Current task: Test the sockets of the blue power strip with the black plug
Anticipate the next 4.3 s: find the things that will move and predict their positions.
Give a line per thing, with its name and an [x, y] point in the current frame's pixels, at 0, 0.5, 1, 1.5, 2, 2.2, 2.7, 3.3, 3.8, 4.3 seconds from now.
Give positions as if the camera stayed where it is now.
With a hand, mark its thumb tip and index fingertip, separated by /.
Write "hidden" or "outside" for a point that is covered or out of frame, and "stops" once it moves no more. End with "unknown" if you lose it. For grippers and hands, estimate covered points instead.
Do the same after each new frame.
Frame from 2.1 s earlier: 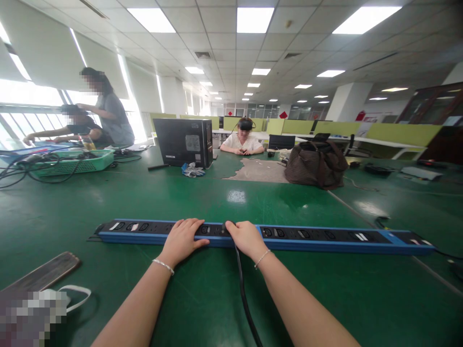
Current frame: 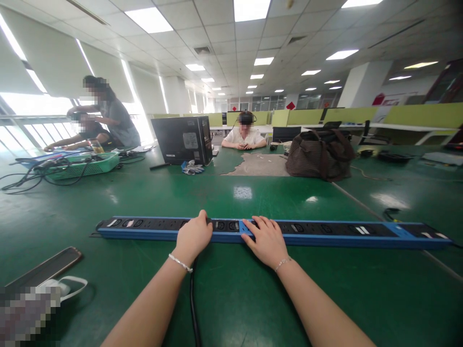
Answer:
black plug with cable: [207, 221] [207, 222] [208, 220] [208, 221] [207, 220] [207, 219] [188, 206] [147, 195] [163, 218] [165, 217]
left hand: [210, 223]/[206, 223] [210, 223]/[206, 224] [210, 223]/[207, 222] [210, 223]/[207, 222] [210, 222]/[206, 222] [210, 219]/[205, 220] [193, 207]/[189, 206] [147, 199]/[142, 196] [164, 217]/[160, 220] [163, 215]/[161, 218]

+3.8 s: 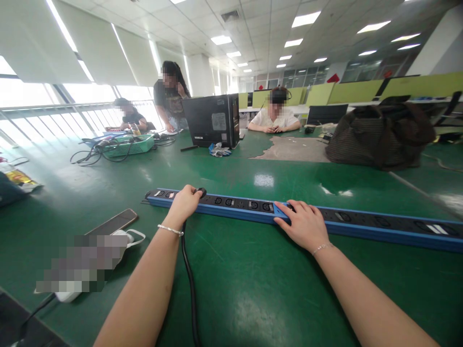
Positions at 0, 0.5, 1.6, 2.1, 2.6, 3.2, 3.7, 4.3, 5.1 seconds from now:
black plug with cable: [200, 193] [201, 192] [183, 193] [182, 193] [187, 194] [184, 195] [176, 174] [155, 180] [234, 197]
left hand: [201, 192]/[198, 195] [200, 191]/[197, 193] [184, 192]/[180, 192] [184, 192]/[180, 193] [187, 193]/[183, 192] [186, 193]/[182, 195] [176, 172]/[170, 174] [156, 178]/[152, 179] [233, 195]/[228, 198]

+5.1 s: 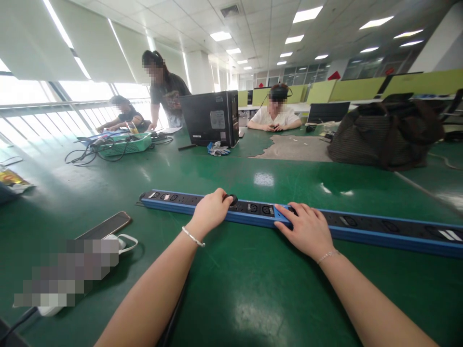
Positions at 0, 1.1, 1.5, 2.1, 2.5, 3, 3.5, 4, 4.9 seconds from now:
black plug with cable: [231, 200] [242, 203] [240, 204] [237, 183] [260, 197] [291, 203] [289, 210] [283, 210] [283, 208]
left hand: [230, 197]/[226, 201] [242, 204]/[236, 203] [242, 204]/[236, 202] [237, 181]/[230, 186] [253, 197]/[256, 200] [284, 218]/[278, 215] [261, 223]/[256, 201] stops
right hand: [279, 221]/[277, 207] [277, 222]/[282, 203] [277, 221]/[284, 204] [277, 221]/[284, 205] [278, 222]/[284, 205] [281, 202]/[275, 212] [293, 207]/[288, 220] [288, 207]/[280, 218] [279, 207]/[282, 206]

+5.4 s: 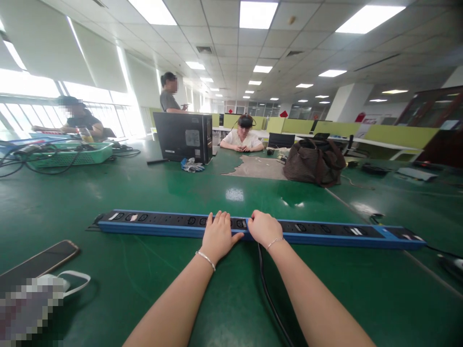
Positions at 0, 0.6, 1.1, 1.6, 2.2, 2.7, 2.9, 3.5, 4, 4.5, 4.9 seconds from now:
black plug with cable: [252, 221] [252, 220] [254, 219] [255, 221] [260, 210] [279, 211] [293, 218] [292, 222] stops
left hand: [242, 233]/[231, 215] [251, 233]/[242, 219] [249, 232]/[243, 217] [247, 232]/[243, 217] [251, 234]/[243, 218] [252, 235]/[243, 217] unknown
right hand: [252, 219]/[253, 222] [252, 218]/[251, 221] [251, 220]/[250, 221] [252, 220]/[255, 219] [260, 207]/[263, 209] [279, 208]/[284, 210] [292, 216]/[297, 218] [290, 221]/[296, 223] [288, 223]/[293, 224] stops

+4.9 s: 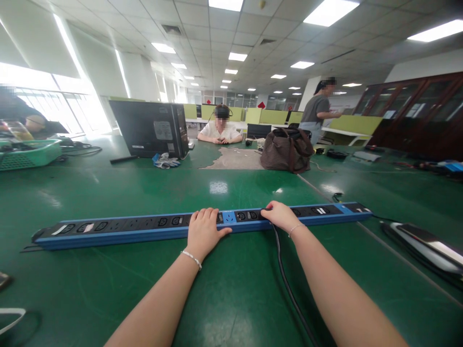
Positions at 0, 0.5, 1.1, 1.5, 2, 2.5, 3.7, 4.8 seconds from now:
black plug with cable: [265, 211] [266, 210] [270, 198] [280, 198] [291, 205] [310, 203] [310, 208] [309, 209]
right hand: [263, 212]/[267, 212] [264, 212]/[267, 213] [268, 198]/[272, 198] [278, 197]/[284, 197] [288, 202]/[294, 204] [307, 202]/[313, 204] [306, 209]/[310, 209] [304, 209]/[314, 212]

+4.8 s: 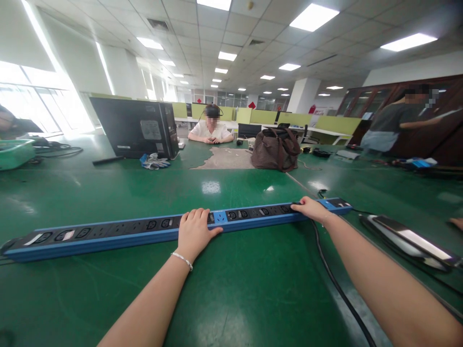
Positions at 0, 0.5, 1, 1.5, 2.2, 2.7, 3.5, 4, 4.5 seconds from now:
black plug with cable: [297, 205] [306, 187] [313, 197] [329, 201] [324, 201] [324, 201] [325, 202] [325, 203] [339, 197]
right hand: [292, 206]/[301, 208] [301, 187]/[304, 194] [308, 198]/[317, 203] [326, 199]/[330, 202] [321, 199]/[326, 200] [320, 200]/[324, 202] [320, 201]/[325, 201] [319, 202]/[325, 209] [340, 194]/[338, 200]

